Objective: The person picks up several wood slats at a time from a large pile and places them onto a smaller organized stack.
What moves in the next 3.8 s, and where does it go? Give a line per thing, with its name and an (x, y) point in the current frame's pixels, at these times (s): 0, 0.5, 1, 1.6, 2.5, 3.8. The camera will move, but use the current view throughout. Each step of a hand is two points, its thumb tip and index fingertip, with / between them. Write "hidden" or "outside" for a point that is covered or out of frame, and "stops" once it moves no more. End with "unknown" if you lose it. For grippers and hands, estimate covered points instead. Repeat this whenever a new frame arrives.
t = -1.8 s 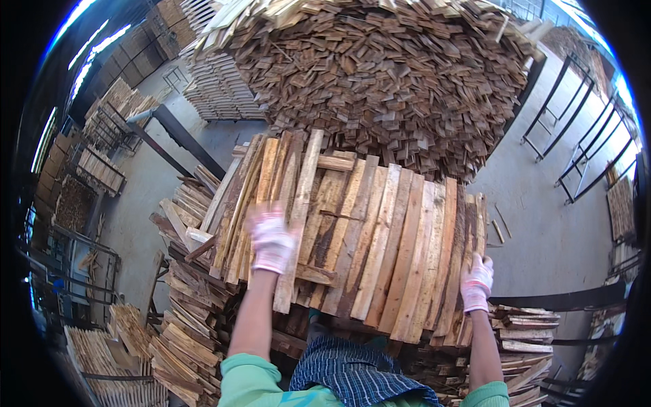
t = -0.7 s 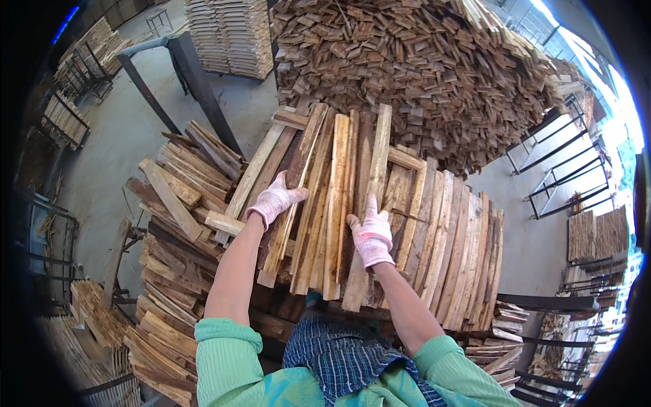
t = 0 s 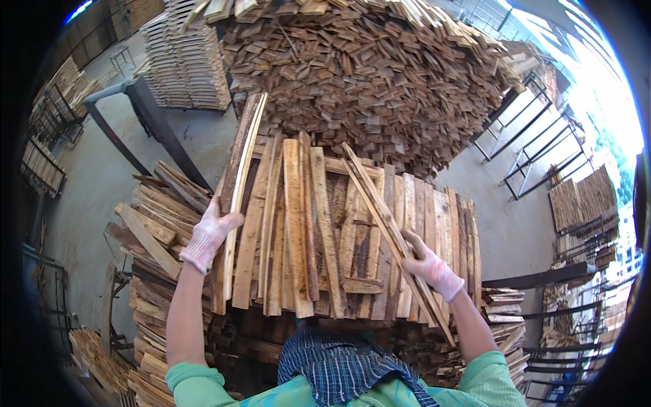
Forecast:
long pale wood slat: (397, 242) (404, 254) (433, 221) (418, 201) (419, 201) (414, 200)
thin brown wood slat: (325, 229) (333, 225) (328, 236) (322, 225) (362, 245) (419, 329)
left hand: (241, 219)/(218, 198) (330, 247)/(321, 221) (324, 235)/(305, 209) (318, 233)/(305, 208) (375, 260)/(342, 241) (423, 327)/(422, 327)
right hand: (400, 263)/(401, 231) (403, 280)/(413, 259) (433, 230)/(427, 222) (432, 205)/(416, 195) (413, 201)/(412, 194) (464, 250)/(470, 240)

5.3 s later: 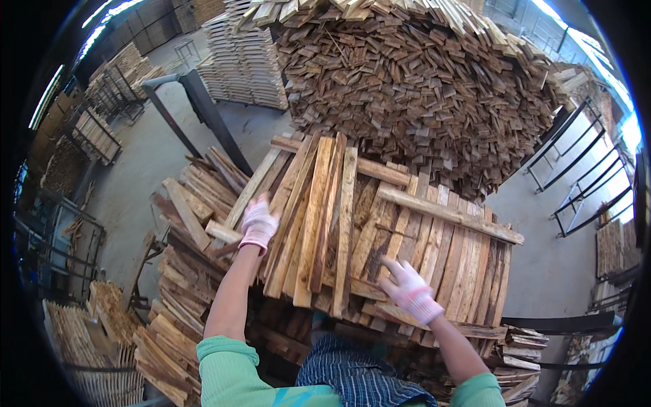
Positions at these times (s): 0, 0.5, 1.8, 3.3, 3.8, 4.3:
small bunch of wood slats: (310, 219) (335, 220) (344, 223) (340, 217) (284, 199) (280, 196)
left hand: (291, 208)/(280, 195) (321, 219)/(300, 209) (271, 263)/(276, 252) (339, 216)/(332, 197) (260, 192)/(260, 185) (261, 194)/(258, 187)
right hand: (384, 279)/(392, 259) (348, 216)/(376, 204) (354, 251)/(369, 223) (345, 215)/(360, 209) (295, 189)/(315, 186) (285, 187)/(309, 184)

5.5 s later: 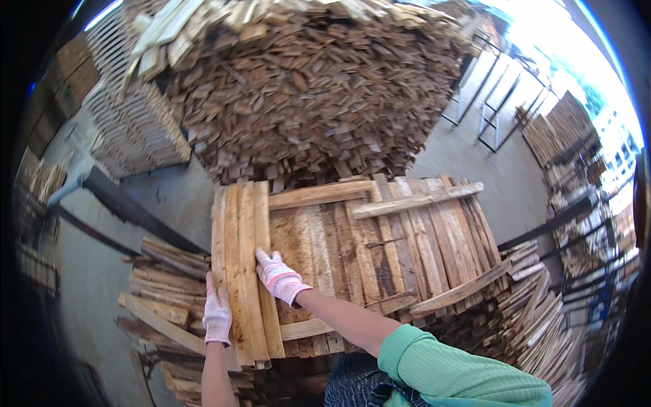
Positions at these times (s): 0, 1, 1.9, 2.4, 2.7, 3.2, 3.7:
small bunch of wood slats: (242, 273) (273, 212) hidden hidden hidden hidden hidden
large bundle of wood slats: hidden hidden (561, 391) (559, 403) (564, 393) (563, 390) (551, 382)
left hand: (223, 290)/(209, 273) (261, 267)/(247, 244) (528, 378)/(528, 376) (544, 404)/(533, 400) (549, 397)/(536, 390) (547, 390)/(539, 389) (541, 378)/(532, 372)
right hand: (265, 271)/(264, 253) (397, 277)/(398, 259) outside outside (543, 400)/outside (543, 394)/outside outside

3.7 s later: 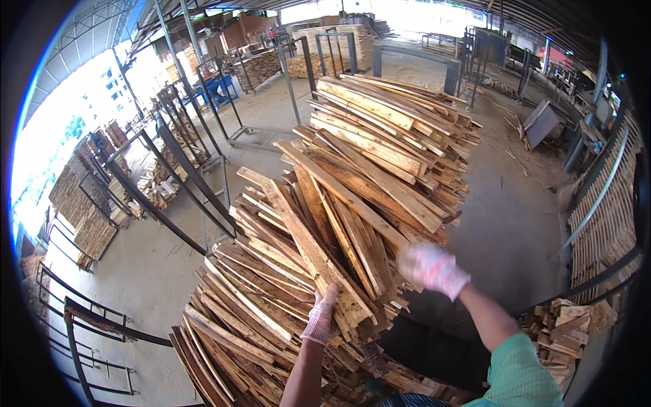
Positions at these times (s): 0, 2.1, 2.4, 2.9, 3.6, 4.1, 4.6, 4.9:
large bundle of wood slats: (331, 239) (339, 286) (344, 283) (315, 320) (243, 370) outside hidden hidden
left hand: (334, 287)/(327, 285) (311, 341)/(328, 334) (302, 320)/(323, 313) (280, 365)/(300, 352) outside outside unknown
right hand: (401, 271)/(402, 256) (388, 303)/(387, 295) (398, 291)/(400, 283) (373, 343)/(373, 329) (324, 386)/(314, 362) outside/(325, 406) unknown

